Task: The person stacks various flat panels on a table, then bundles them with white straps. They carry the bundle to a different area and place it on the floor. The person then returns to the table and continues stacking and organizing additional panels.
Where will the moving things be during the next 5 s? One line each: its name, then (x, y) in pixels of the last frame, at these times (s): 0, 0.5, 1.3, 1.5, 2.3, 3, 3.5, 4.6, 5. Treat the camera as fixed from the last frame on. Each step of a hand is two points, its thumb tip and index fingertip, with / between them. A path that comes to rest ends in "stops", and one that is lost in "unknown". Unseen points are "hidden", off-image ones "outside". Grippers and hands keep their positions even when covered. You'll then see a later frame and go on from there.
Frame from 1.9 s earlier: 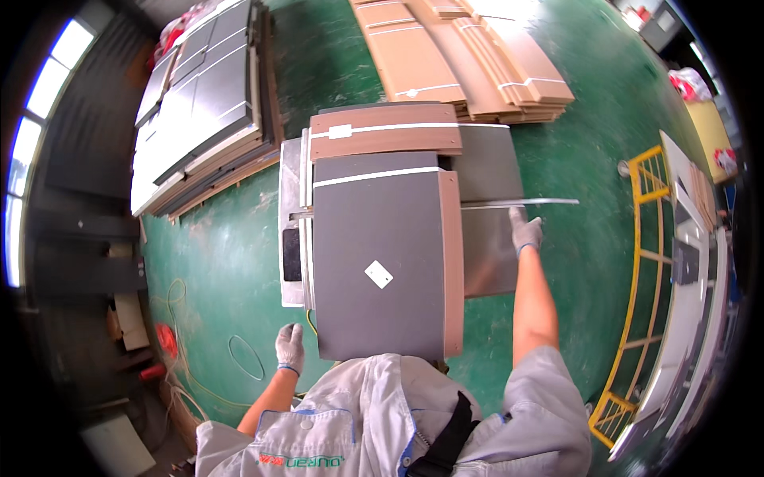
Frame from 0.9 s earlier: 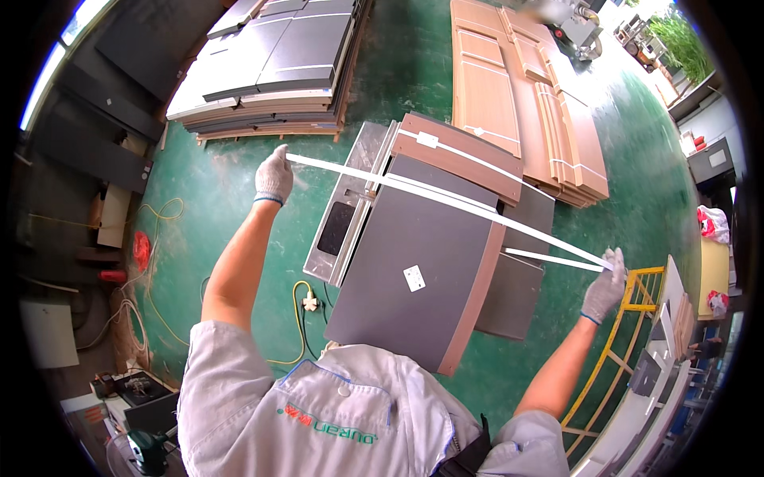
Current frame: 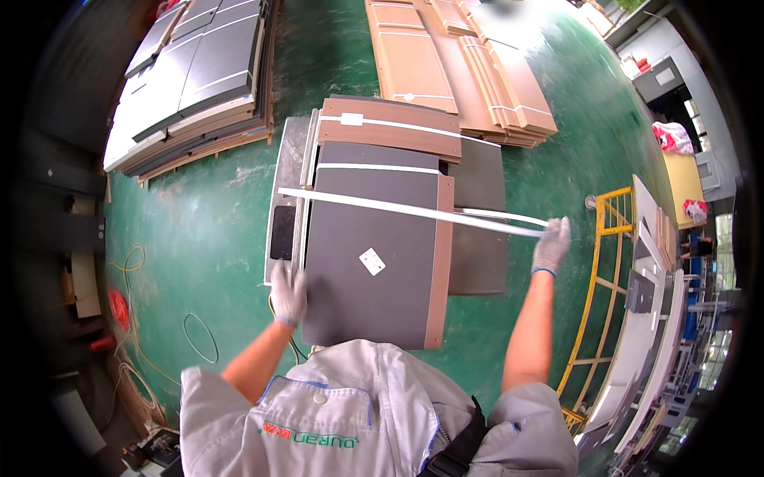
bundle of gray and brown panels: (381, 218) (379, 216) (380, 216) (377, 213) (382, 209) (389, 147) (379, 133) (384, 126) (384, 126)
white plastic strap: (412, 211) (374, 235) (381, 188) (380, 187) (384, 191) (389, 117) (380, 103) stops
white plastic strap: hidden hidden hidden hidden hidden (505, 214) (494, 214) (281, 209) (265, 190)
left hand: (304, 273)/(287, 264) (316, 312)/(319, 310) (307, 309)/(304, 313) (323, 316)/(329, 320) (316, 318)/(319, 332) (353, 242)/(355, 255) (346, 221)/(354, 246) (216, 233)/(217, 233) (168, 221)/(173, 220)
right hand: (553, 218)/(561, 217) (431, 268)/(439, 267) (426, 307)/(438, 297) (425, 319)/(425, 322) (436, 326)/(435, 331) (445, 240)/(442, 249) (491, 217)/(507, 228) (354, 197)/(359, 180) (359, 198)/(365, 182)

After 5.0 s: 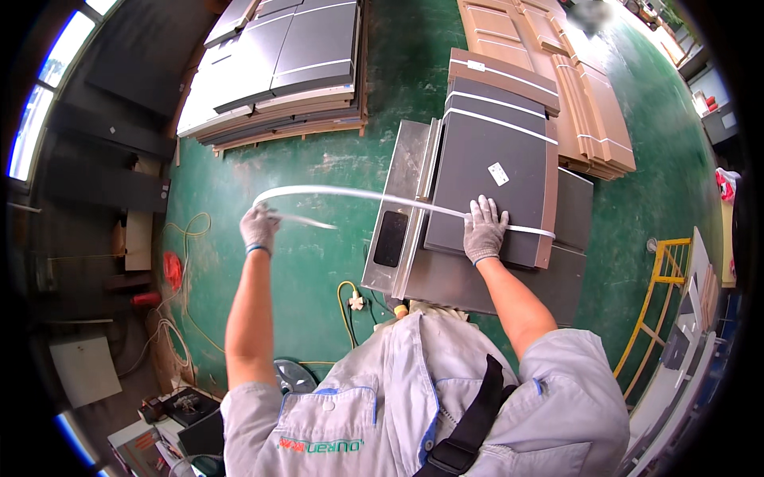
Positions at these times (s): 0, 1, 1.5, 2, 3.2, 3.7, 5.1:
bundle of gray and brown panels: (499, 150) (499, 150) (499, 150) (499, 150) (509, 148) (501, 139) (181, 113)
white plastic strap: (501, 123) (501, 123) (501, 123) (501, 123) (500, 128) (500, 118) (166, 131)
white plastic strap: (382, 197) (420, 183) (448, 224) (487, 223) (493, 227) (498, 222) (222, 75)
left hand: (259, 208)/(263, 207) (385, 191)/(386, 193) (277, 234)/(276, 221) (289, 170)/(289, 167) (506, 80)/(499, 84) (505, 75)/(501, 91) (149, 200)/(152, 195)
right hand: (465, 216)/(472, 201) (462, 223)/(475, 203) (445, 229)/(484, 202) (442, 230)/(480, 205) (478, 231)/(462, 277) (518, 243)/(499, 267) (229, 56)/(238, 63)

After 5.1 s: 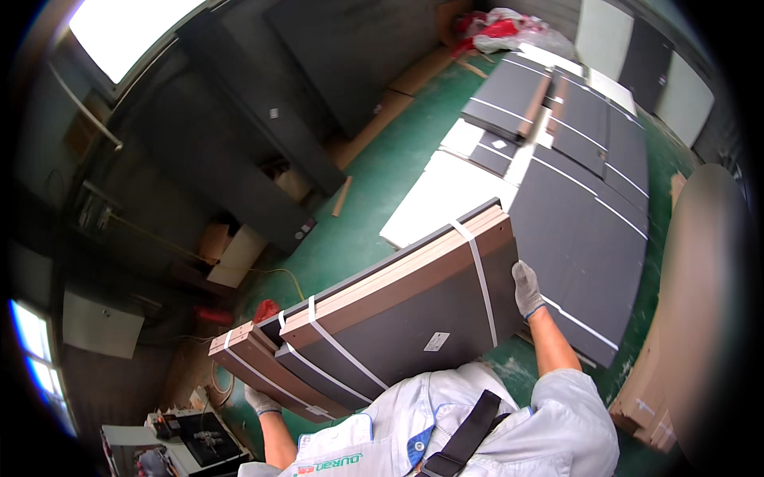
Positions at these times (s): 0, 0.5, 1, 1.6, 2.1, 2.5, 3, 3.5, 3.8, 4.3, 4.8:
bundle of gray and brown panels: (382, 320) (307, 244) (295, 182) (325, 67) (378, 29) (408, 22) (449, 23) (467, 33) (468, 37) (484, 45) (485, 48)
white plastic strap: (343, 351) (278, 269) (260, 191) (302, 63) (366, 21) (397, 15) (447, 15) (473, 27) (474, 33) (491, 42) (493, 45)
white plastic strap: (482, 281) (372, 190) (367, 164) (388, 59) (418, 27) (439, 22) (452, 25) (445, 31) (438, 30) (456, 37) (454, 42)
left hand: (248, 374)/(254, 362) (230, 344)/(233, 331) (212, 265)/(220, 260) (244, 105)/(250, 106) (329, 35)/(333, 37) (369, 25)/(372, 27) (450, 16)/(451, 19) (504, 41)/(501, 47) (515, 50)/(511, 52) (501, 43)/(509, 43) (498, 44)/(495, 52)
right hand: (519, 264)/(510, 267) (388, 166)/(394, 178) (396, 148)/(403, 164) (415, 57)/(419, 72) (441, 34)/(446, 50) (455, 28)/(457, 39) (457, 33)/(459, 44) (439, 33)/(437, 41) (423, 41)/(422, 49) (442, 47)/(437, 51) (443, 50)/(435, 56)

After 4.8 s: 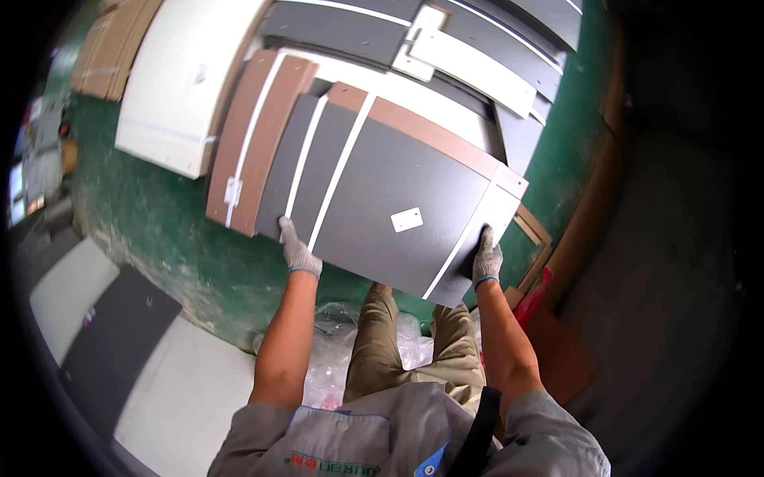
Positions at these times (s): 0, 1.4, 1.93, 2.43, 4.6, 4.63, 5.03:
bundle of gray and brown panels: (364, 185) (340, 178) (340, 178) (340, 178) (340, 178) (340, 178) hidden
white plastic strap: (466, 233) (458, 213) (458, 213) (458, 213) hidden hidden hidden
left hand: (282, 219)/(301, 209) (451, 270)/(446, 267) (412, 280)/(393, 283) (538, 170)/(514, 169) outside/(536, 12) outside/(536, 1) unknown
right hand: (489, 226)/(484, 238) (526, 308)/(519, 306) (591, 316)/(587, 324) (635, 217)/(631, 213) outside outside unknown

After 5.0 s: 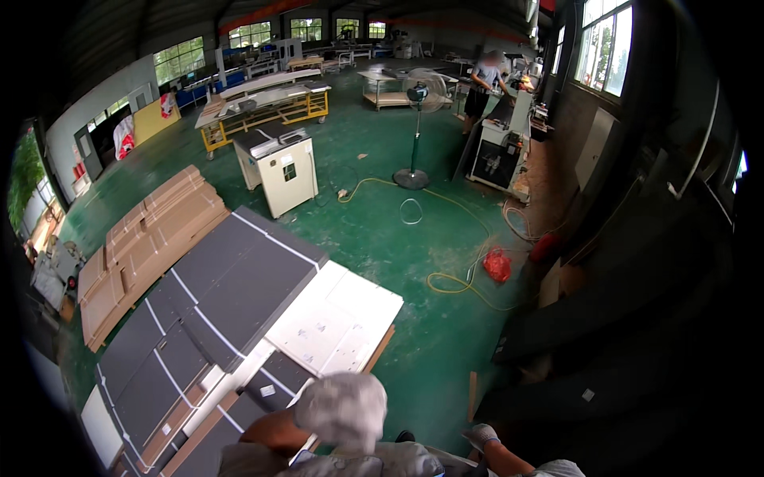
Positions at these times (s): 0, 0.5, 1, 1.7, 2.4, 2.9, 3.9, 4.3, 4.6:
left hand: (362, 426)/(373, 426) (464, 266)/(467, 271) (457, 147)/(462, 141) (378, 135)/(379, 138) (353, 150)/(351, 153) (365, 100)/(364, 102) (392, 90)/(391, 92) (412, 82)/(412, 83) (407, 81)/(407, 84)
right hand: (464, 432)/(467, 434) (522, 328)/(531, 331) (508, 285)/(509, 291) (429, 170)/(435, 177) (399, 134)/(398, 135) (411, 134)/(413, 138) (419, 108)/(419, 110) (432, 102)/(433, 103) (427, 83)/(427, 84)

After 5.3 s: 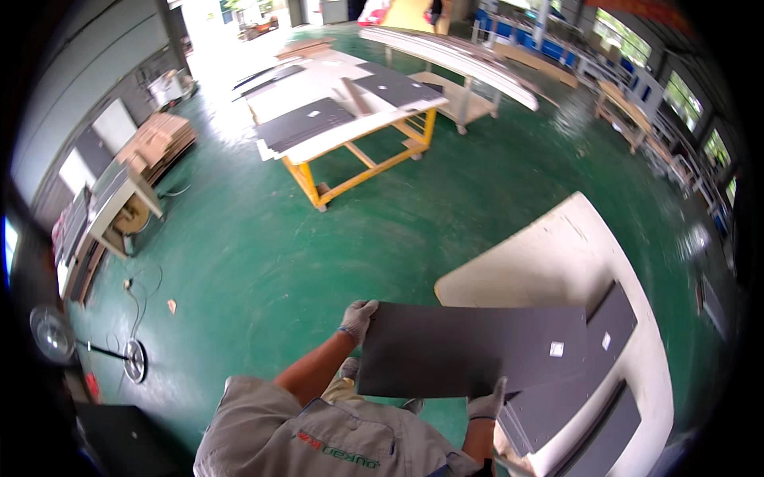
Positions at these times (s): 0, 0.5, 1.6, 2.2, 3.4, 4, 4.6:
long dark gray grooved panel: (475, 349) (305, 272) (220, 106) (289, 105) stops
small dark gray notched panels: (265, 81) (265, 81) (265, 81) (265, 81) (273, 93) stops
left hand: (377, 302)/(380, 307) (177, 293)/(203, 294) (185, 130)/(188, 130) (244, 116)/(245, 121) (238, 98)/(235, 95) (247, 101)/(244, 106) (252, 104)/(253, 101)
right hand: (504, 381)/(490, 373) (421, 269)/(393, 264) (262, 116)/(257, 112) (284, 122)/(285, 132) (257, 110)/(265, 108) (248, 142)/(247, 152) (278, 143)/(277, 159)

